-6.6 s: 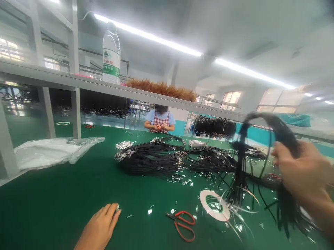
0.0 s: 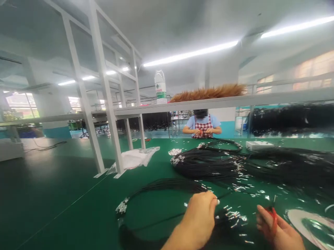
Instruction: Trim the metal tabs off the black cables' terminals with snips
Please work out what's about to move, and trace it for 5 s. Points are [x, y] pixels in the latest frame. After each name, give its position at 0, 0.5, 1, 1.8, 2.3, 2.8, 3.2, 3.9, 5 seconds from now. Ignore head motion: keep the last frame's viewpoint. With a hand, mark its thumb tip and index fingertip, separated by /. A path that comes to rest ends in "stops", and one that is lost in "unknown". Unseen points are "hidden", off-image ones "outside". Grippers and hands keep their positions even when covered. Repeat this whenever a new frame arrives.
red-handled snips: [274, 219] [256, 218] [248, 219] [245, 219] [244, 218] [231, 225] [243, 217] [240, 221] hidden
bundle of black cables: [122, 224] [124, 219] [125, 221] [124, 222] [125, 222] [123, 220] [126, 217] [124, 218] [123, 221]
left hand: [213, 200]/[217, 212] [229, 217]/[233, 219] [230, 215]/[231, 226] [230, 213]/[228, 225] [227, 214]/[227, 224] [213, 197]/[213, 205] [227, 213]/[229, 222] [222, 210]/[226, 221] [216, 204]/[217, 208]
right hand: [255, 206]/[257, 211] [240, 206]/[241, 212] [233, 208]/[234, 216] [230, 213]/[231, 215] [230, 212]/[231, 217] [220, 219]/[227, 233] [229, 207]/[229, 215] [226, 210]/[229, 221] unknown

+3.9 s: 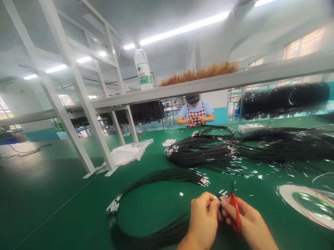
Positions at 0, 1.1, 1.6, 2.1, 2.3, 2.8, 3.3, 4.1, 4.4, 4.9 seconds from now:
red-handled snips: [235, 207] hidden hidden [238, 206] [242, 199] [241, 203] [247, 200] [251, 200] [243, 200] [236, 205]
bundle of black cables: [113, 221] [112, 223] [111, 224] [110, 225] [112, 222] [113, 222] [113, 222] [113, 222] [112, 223] [109, 227]
left hand: [217, 198]/[221, 209] [210, 193]/[212, 197] [212, 198]/[206, 203] [221, 198]/[215, 202] [225, 201]/[219, 204] [229, 201]/[225, 210] [220, 203]/[222, 210] [222, 201]/[221, 202] [225, 205]/[224, 199] [227, 209]/[225, 200]

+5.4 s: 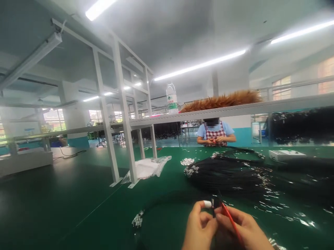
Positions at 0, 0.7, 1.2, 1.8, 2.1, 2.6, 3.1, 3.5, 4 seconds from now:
red-handled snips: [228, 215] [225, 234] [224, 240] [219, 245] [220, 239] outside outside stops
single black cable: hidden hidden [208, 229] [206, 236] [208, 234] [210, 231] [220, 239] [221, 243] [225, 248]
left hand: [222, 218]/[214, 208] [229, 248]/[224, 232] [207, 227]/[200, 215] [205, 229]/[197, 215] [203, 232]/[207, 224] [206, 228]/[200, 211] [216, 234]/[213, 220] [219, 240]/[218, 225] [223, 244]/[222, 232]
right hand: [217, 213]/[214, 214] [210, 234]/[214, 237] [209, 241]/[216, 246] [209, 241]/outside [206, 242]/outside [228, 245]/outside outside outside outside

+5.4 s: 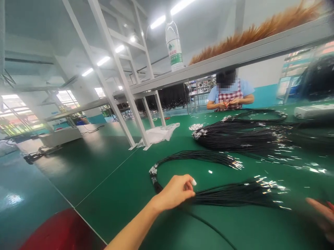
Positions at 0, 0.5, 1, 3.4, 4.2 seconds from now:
red-handled snips: hidden [332, 214] outside [281, 206] [284, 209]
left hand: [192, 192]/[196, 187] [202, 173]/[203, 170] [266, 172]/[270, 177] [254, 177]/[256, 186] [260, 181]/[257, 190]

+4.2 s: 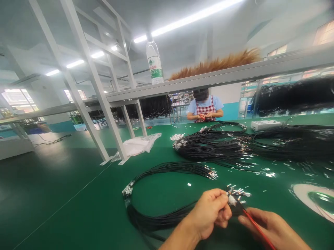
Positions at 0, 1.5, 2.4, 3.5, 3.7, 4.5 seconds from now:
red-handled snips: [252, 221] [264, 208] [254, 207] [248, 211] [249, 212] [272, 225]
left hand: [231, 195]/[229, 204] [251, 212]/[248, 222] [240, 205]/[242, 218] [241, 208]/[235, 195] [235, 206]/[231, 193] [234, 207]/[232, 196]
right hand: [237, 224]/[248, 233] [246, 202]/[246, 212] [247, 205]/[252, 211] [233, 210]/[237, 222] [232, 209]/[237, 220] [276, 234]/[285, 239]

